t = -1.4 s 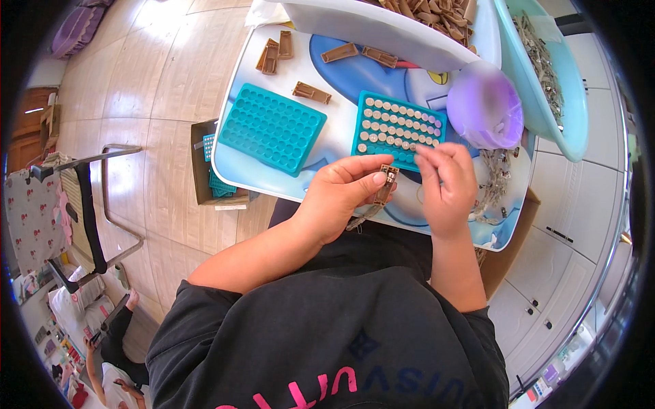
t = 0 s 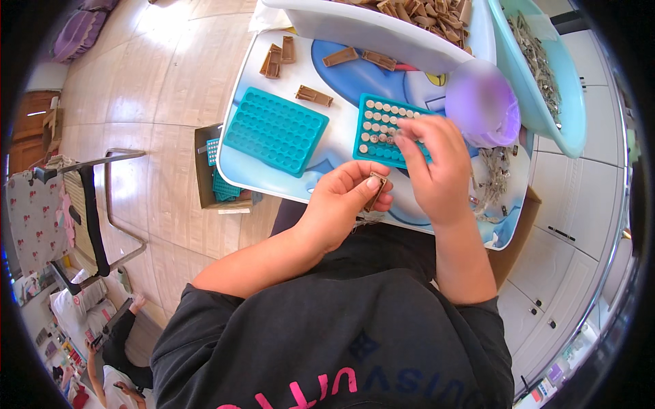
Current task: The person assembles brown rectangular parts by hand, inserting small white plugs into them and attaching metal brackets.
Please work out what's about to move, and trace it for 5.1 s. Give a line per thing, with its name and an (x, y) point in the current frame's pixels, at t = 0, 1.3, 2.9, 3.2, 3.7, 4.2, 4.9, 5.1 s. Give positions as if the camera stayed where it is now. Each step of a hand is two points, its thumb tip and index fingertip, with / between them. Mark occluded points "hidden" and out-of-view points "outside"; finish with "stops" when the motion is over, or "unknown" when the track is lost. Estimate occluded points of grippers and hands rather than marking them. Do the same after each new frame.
brown cork-shaped light housing with LED string: (375, 191) (400, 209) (424, 215) (422, 215) (401, 200) (398, 196) (404, 211) (403, 212)
brown plastic half-shell cover: (340, 56) (421, 212) (427, 221) (426, 219) (404, 202) (401, 198) (407, 213) (406, 215)
left hand: (376, 179)/(385, 173) (408, 190)/(418, 183) (411, 232)/(409, 205) (409, 227)/(406, 209) (396, 183)/(417, 191) (389, 179)/(414, 184) (403, 191)/(420, 192) (401, 192)/(420, 190)
right hand: (401, 138)/(404, 126) (407, 233)/(424, 193) (442, 230)/(439, 203) (438, 220)/(435, 201) (488, 136)/(492, 126) (497, 107)/(494, 105) (441, 206)/(445, 203) (428, 214)/(435, 211)

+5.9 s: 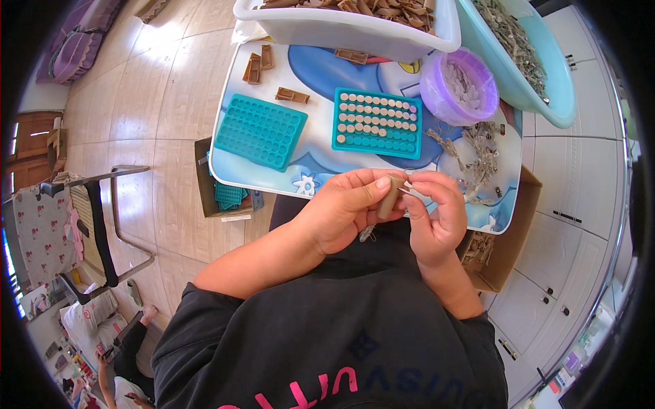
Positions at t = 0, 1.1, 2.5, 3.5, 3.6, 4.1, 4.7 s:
brown cork-shaped light housing with LED string: (390, 197) (392, 195) (520, 240) hidden hidden hidden hidden
brown plastic half-shell cover: (390, 197) (392, 195) (520, 240) hidden hidden hidden hidden
LED wire bundle with small circuit board: hidden hidden hidden (438, 220) (428, 221) (402, 220) (412, 210)
left hand: (384, 177)/(405, 176) (385, 178)/(399, 171) (382, 180)/(392, 174) (418, 219)/(433, 189) (420, 226)/(423, 205) (410, 229)/(402, 225) (398, 220)/(404, 204)
right hand: (407, 192)/(416, 187) (404, 187)/(414, 176) (519, 245)/(524, 243) (439, 224)/(448, 210) (429, 227)/(437, 212) (415, 233)/(424, 217) (418, 215)/(431, 201)

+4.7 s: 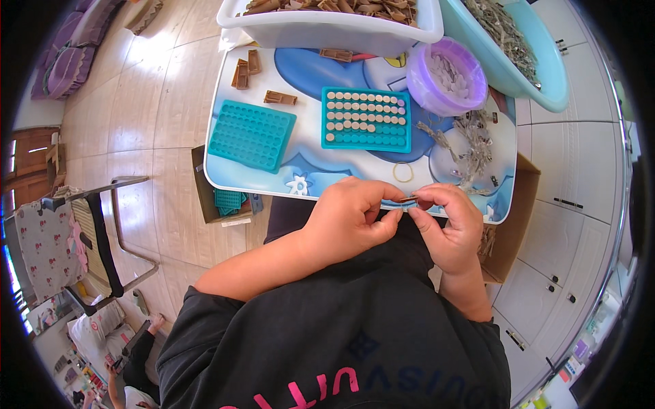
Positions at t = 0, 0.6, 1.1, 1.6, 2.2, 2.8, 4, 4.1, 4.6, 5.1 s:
brown plastic half-shell housing: (280, 98) (280, 98) (280, 98) (317, 92) (386, 170) (382, 187) (383, 189) (381, 190) (376, 184) (367, 171)
LED wire bundle with small circuit board: (405, 203) (404, 221) (377, 223) (408, 248) (381, 255) (355, 227) (357, 227) (357, 227) (360, 222) (354, 214)
left hand: (391, 215)/(397, 198) (396, 219)/(399, 206) (329, 146)/(328, 125) (305, 104)/(314, 95) (374, 161)/(377, 154) (374, 169)/(392, 163) (379, 175)/(394, 169) (377, 174)/(393, 169) (372, 169)/(386, 171) (361, 158)/(368, 152)
right hand: (412, 208)/(423, 194) (442, 169)/(447, 167) (430, 184)/(430, 182) (426, 187)/(421, 182) (409, 195)/(404, 194) (395, 185)/(400, 180) (386, 192)/(397, 176) (386, 191)/(397, 176) (390, 187)/(405, 172) (367, 196)/(385, 189)

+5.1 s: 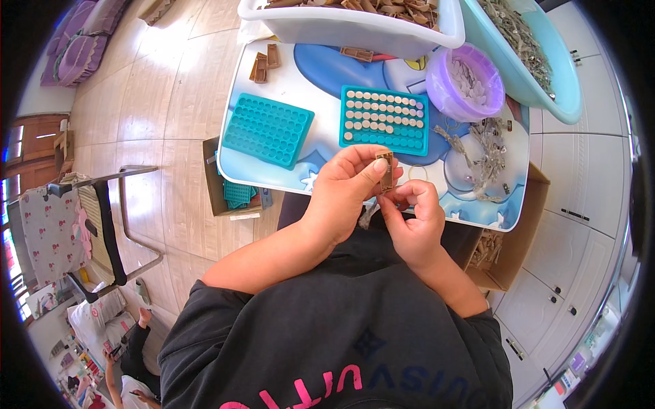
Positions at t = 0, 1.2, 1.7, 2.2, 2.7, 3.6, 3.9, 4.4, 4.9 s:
brown plastic half-shell housing: (385, 172) (388, 192) (369, 177) (364, 170) (363, 168) (364, 167) (365, 167) (363, 171) (358, 172)
LED wire bundle with small circuit board: (368, 215) (363, 228) (355, 216) (352, 212) (352, 208) (354, 207) (355, 208) (356, 214) (353, 216)
silver button cell battery: (389, 129) (389, 129) (387, 126) (364, 161) (361, 157) (363, 156) hidden hidden hidden
silver button cell battery: (382, 127) (382, 127) (382, 127) (382, 127) (382, 127) (374, 163) hidden hidden hidden
silver button cell battery: (374, 126) (374, 126) (374, 126) (374, 126) (374, 126) (374, 126) (376, 154) (370, 164) hidden
left hand: (378, 159)/(385, 153) (387, 185)/(394, 177) (363, 167)/(372, 163) (360, 161)/(370, 154) (359, 160)/(368, 153) (360, 158)/(369, 151) (360, 157)/(370, 152) (362, 161)/(371, 154) (359, 156)/(369, 158)
right hand: (382, 197)/(400, 191) (401, 182)/(405, 177) (402, 133)/(400, 123) (378, 164)/(385, 158) (390, 130)/(392, 122) (385, 130)/(383, 122) (379, 155)/(384, 149) (375, 163)/(379, 158) (374, 148)/(372, 138)

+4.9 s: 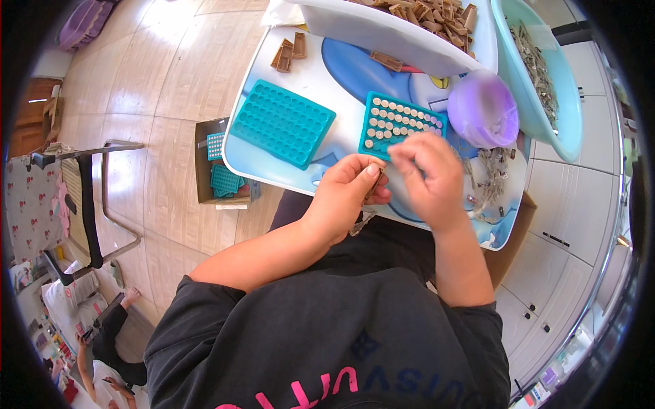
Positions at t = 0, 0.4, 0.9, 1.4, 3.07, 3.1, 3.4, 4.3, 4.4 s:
brown plastic half-shell housing: (375, 181) (379, 177) (381, 180) (379, 178) (398, 208) (398, 207) (401, 211) (409, 209) (410, 207)
LED wire bundle with small circuit board: (361, 224) (363, 225) (361, 226) (360, 225) (379, 247) stops
bunch of brown plastic half-shells: (288, 53) (331, 61) (384, 76) (374, 60) stops
brown plastic half-shell cover: hidden hidden hidden (388, 64) (446, 206) (447, 205) (414, 215) (413, 207) (414, 206)
left hand: (376, 165)/(384, 168) (380, 168)/(387, 173) (379, 169)/(387, 174) (379, 167)/(388, 172) (402, 185)/(416, 189) (401, 185)/(415, 188) (401, 181)/(422, 192) (418, 203)/(426, 190) (419, 210)/(425, 186)
right hand: (396, 160)/(397, 151) (285, 75)/(273, 57) (391, 63)/(389, 58) (392, 64)/(391, 53) (436, 223)/(455, 186) (435, 224)/(458, 185) (401, 237)/(440, 186) (397, 231)/(435, 182) (398, 229)/(437, 184)

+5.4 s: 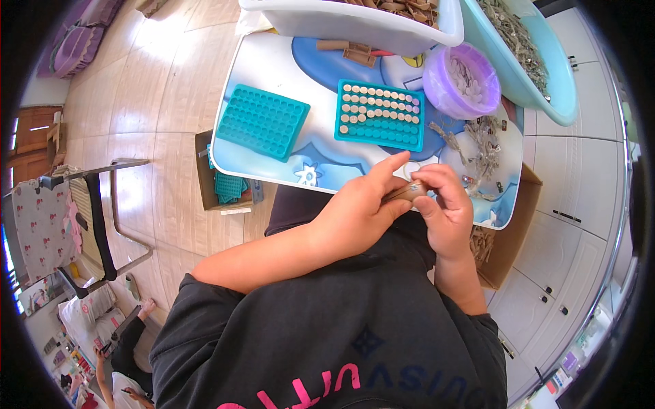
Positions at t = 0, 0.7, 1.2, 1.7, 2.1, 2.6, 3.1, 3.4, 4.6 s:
brown plastic half-shell housing: (406, 191) (396, 188) (390, 182) (389, 180) (391, 183) (387, 179) (388, 181) (390, 182) (393, 187)
LED wire bundle with small circuit board: hidden (360, 223) (363, 220) (369, 223) (374, 226) (372, 224) (373, 223) (377, 224) (380, 228)
brown plastic half-shell cover: (408, 193) (398, 188) (391, 182) (389, 180) (391, 183) (387, 179) (388, 181) (390, 182) (393, 187)
small translucent plastic tab: hidden hidden hidden (475, 95) (482, 84) (406, 174) (403, 175) (403, 174) hidden
left hand: (400, 202)/(405, 158) (397, 177)/(407, 173) (391, 170)/(404, 164) (385, 163)/(403, 160) (388, 165)/(405, 163) (383, 159)/(400, 159) (384, 161)/(400, 160) (387, 164)/(402, 163) (390, 168)/(404, 168)
right hand: (415, 201)/(419, 172) (432, 163)/(432, 147) (471, 86)/(472, 82) (486, 83)/(482, 75) (490, 83)/(487, 73) (417, 176)/(421, 173) (413, 179)/(417, 174) stops

